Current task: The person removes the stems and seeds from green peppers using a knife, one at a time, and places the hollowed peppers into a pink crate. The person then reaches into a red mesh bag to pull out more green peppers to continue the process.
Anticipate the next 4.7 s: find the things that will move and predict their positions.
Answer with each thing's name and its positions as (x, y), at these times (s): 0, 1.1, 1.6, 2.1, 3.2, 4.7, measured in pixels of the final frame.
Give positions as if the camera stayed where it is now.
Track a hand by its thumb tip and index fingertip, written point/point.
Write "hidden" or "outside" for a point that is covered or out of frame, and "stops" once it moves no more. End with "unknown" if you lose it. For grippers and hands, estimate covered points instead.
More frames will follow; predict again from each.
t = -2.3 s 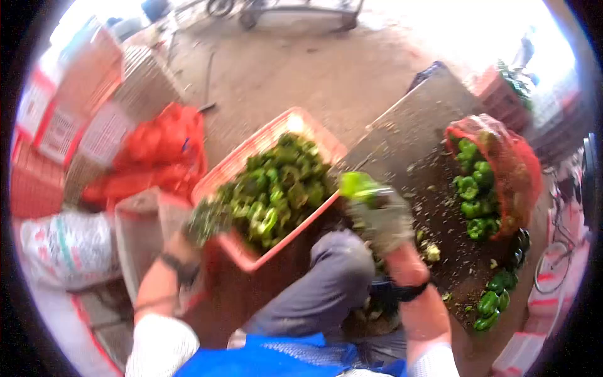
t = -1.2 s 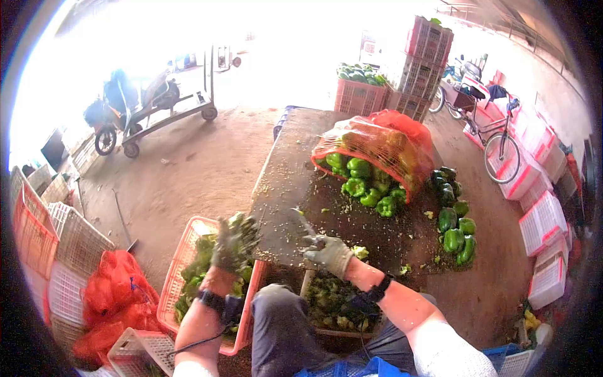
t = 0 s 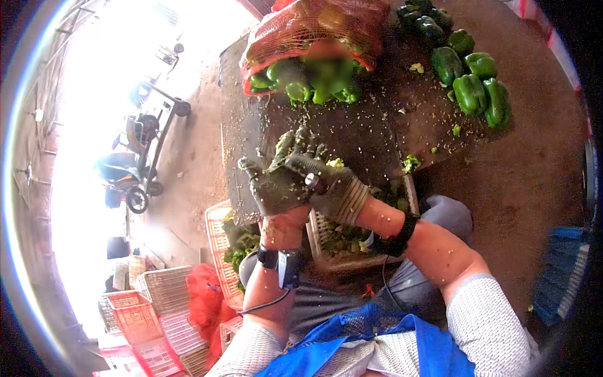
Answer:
curved knife: (312, 180) (307, 160) (321, 172) (317, 148) (329, 144) (308, 169)
left hand: (250, 170)/(288, 142) (248, 177)/(293, 150) (243, 184)/(290, 150) (261, 182)/(308, 155) (296, 180)/(307, 164) (319, 206)/(328, 190)
right hand: (308, 187)/(291, 159) (326, 196)/(310, 160) (319, 193)/(313, 159) (330, 182)/(320, 148) (327, 184)/(318, 147) (324, 198)/(318, 152)

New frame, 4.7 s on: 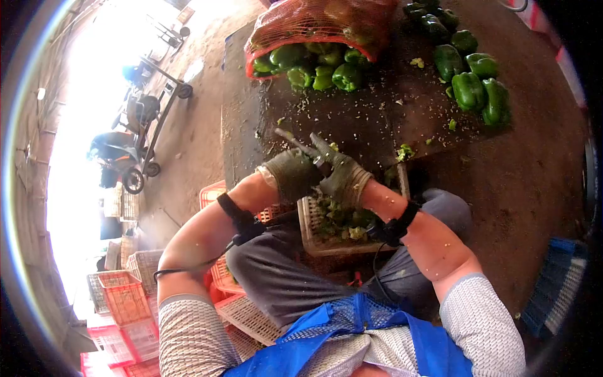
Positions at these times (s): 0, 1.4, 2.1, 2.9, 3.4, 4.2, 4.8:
curved knife: (302, 147) (324, 117) (305, 137) (315, 130) (308, 135) (340, 109) (316, 108)
green bell pepper: (287, 57) (283, 52) (280, 133) (253, 130) (305, 153) (223, 163) (189, 173)
left hand: (312, 185)/(321, 171) (286, 51)/(284, 46) (302, 146)/(272, 127) (249, 130)/(266, 121) (309, 152)/(312, 138) (246, 171)/(255, 144) (218, 161)/(202, 147)
right hand: (316, 176)/(313, 132) (330, 148)/(326, 126) (302, 171)/(300, 149) (313, 161)/(310, 146) (317, 167)/(313, 136) (335, 148)/(335, 147) (276, 155)/(274, 161)

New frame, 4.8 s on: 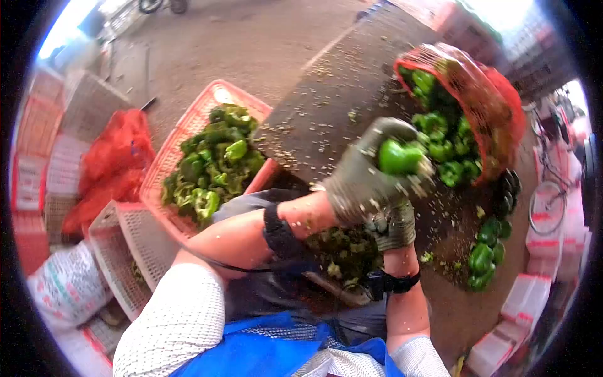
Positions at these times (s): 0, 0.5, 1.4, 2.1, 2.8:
curved knife: (461, 207) (465, 199) (471, 205) (455, 202) (445, 209)
green bell pepper: (400, 157) (447, 213) (417, 236) (429, 219) (426, 236)
left hand: (425, 186)/(418, 136) (432, 234)/(467, 218) (412, 248)/(424, 222) (419, 222)/(419, 218) (418, 264)/(419, 250)
right hand: (408, 199)/(389, 191) (445, 223)/(438, 203) (456, 216)/(450, 201) (428, 241)/(445, 205) (425, 248)/(427, 220)

